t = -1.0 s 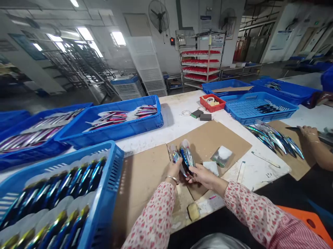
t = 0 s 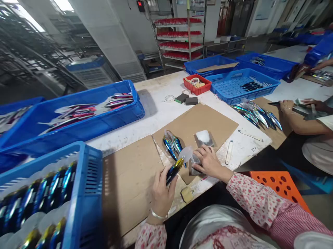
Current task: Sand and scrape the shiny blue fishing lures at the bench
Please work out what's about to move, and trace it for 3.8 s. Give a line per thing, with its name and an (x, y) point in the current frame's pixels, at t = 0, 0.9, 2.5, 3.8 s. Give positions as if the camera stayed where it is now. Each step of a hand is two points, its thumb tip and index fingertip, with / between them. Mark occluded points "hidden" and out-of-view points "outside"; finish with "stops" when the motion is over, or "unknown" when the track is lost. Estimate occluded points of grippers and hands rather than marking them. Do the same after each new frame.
shiny blue fishing lure: (174, 170) (181, 183) hidden (199, 168)
worn grey sanding sponge: (197, 164) (197, 161) (202, 152) (202, 152)
slim white scraper knife: (229, 152) (229, 152) (230, 143) (232, 144)
left hand: (175, 176)/(172, 166) (182, 176)/(186, 176) unknown
right hand: (192, 165)/(192, 153) (199, 170)/(199, 158) (234, 147)/(226, 144) (202, 145)/(203, 140)

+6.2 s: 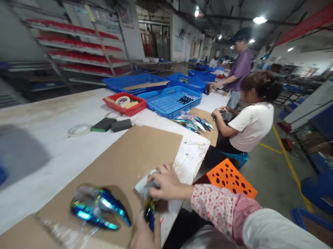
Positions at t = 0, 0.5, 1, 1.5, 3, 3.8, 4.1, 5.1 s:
shiny blue fishing lure: hidden (153, 212) (154, 212) (153, 213) (133, 227) (135, 233) (135, 234) (133, 235)
grey sanding sponge with green edge: (152, 185) (156, 167) (157, 179) (154, 175) (159, 175) (155, 182) (141, 190) (137, 193)
right hand: (146, 186)/(147, 176) (152, 179)/(151, 173) (149, 181)/(149, 175) (149, 180)/(148, 174) (155, 180)/(154, 174) (141, 199)/(139, 190) (137, 202)/(136, 193) (137, 202)/(135, 194)

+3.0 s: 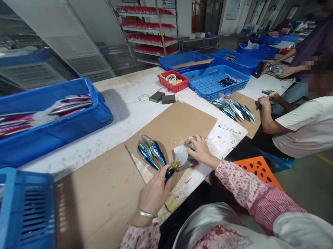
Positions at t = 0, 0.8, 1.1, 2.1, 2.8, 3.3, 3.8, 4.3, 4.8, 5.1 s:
shiny blue fishing lure: (170, 173) (170, 177) (170, 177) (169, 178) (167, 179) (171, 179) (170, 176) (169, 178) (170, 182) (171, 181)
grey sanding sponge with green edge: (191, 146) (188, 150) (178, 151) (175, 152) (171, 155) (189, 153) (179, 152) (174, 154) (190, 155) (184, 154)
left hand: (169, 178)/(169, 167) (170, 179)/(169, 173) (169, 179)/(169, 173) (170, 180)/(169, 174) (174, 180)/(170, 175) (175, 180)/(171, 174) (169, 177)/(170, 172) (172, 180)/(170, 173) (175, 181)/(171, 176) (177, 180)/(171, 175)
right hand: (188, 148)/(187, 144) (177, 157)/(176, 151) (174, 158)/(174, 152) (174, 158)/(173, 152) (175, 157)/(173, 155) (180, 156)/(180, 154) (177, 156)/(176, 155) (173, 159)/(172, 157) (180, 156)/(179, 154) (177, 156)/(175, 154)

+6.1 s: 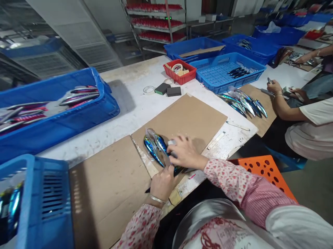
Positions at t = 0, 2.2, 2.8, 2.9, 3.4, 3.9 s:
shiny blue fishing lure: (172, 174) (118, 177) (113, 191) stops
shiny blue fishing lure: (153, 151) (153, 151) (147, 154) (147, 168) (174, 182) (188, 171)
grey sanding sponge with green edge: (173, 147) (200, 141) (195, 148) (194, 147) (202, 143) (197, 149)
left hand: (174, 174)/(173, 167) (124, 172)/(113, 171) (150, 145)/(148, 146) (148, 155)/(153, 152) (181, 174)/(177, 164) (189, 176)/(184, 166)
right hand: (174, 156)/(172, 152) (195, 145)/(194, 141) (191, 150)/(190, 147) (191, 150)/(190, 147) (197, 135)/(198, 133) (192, 151)/(193, 145)

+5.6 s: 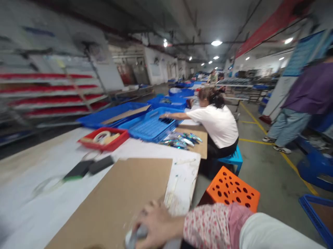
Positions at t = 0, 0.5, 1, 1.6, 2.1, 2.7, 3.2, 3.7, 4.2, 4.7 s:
grey sanding sponge with green edge: (135, 237) (144, 211) (147, 233) (145, 232) (142, 213) (145, 205) (151, 219) (135, 235) outside (141, 237)
right hand: outside/(133, 228) (143, 225)/(142, 216) (140, 234)/(138, 224) (137, 234)/(136, 224) (137, 227)/(137, 217) (141, 216)/(140, 208) (147, 225)/(145, 215) outside/(123, 248) outside outside

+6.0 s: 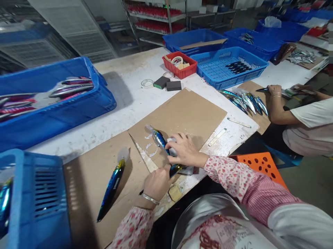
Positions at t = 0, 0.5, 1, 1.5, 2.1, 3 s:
shiny blue fishing lure: (171, 173) (171, 173) (171, 172) (170, 172) (181, 173) (181, 172)
grey sanding sponge with green edge: (172, 147) (191, 146) (177, 147) (172, 146) (188, 150) (190, 139)
left hand: (172, 173)/(170, 169) (172, 174)/(171, 169) (173, 174)/(170, 168) (172, 173)/(169, 167) (186, 174)/(181, 168) (186, 173)/(181, 167)
right hand: (175, 156)/(173, 147) (179, 154)/(177, 146) (177, 155)/(176, 146) (170, 152)/(169, 144) (185, 150)/(186, 143) (185, 148)/(185, 141)

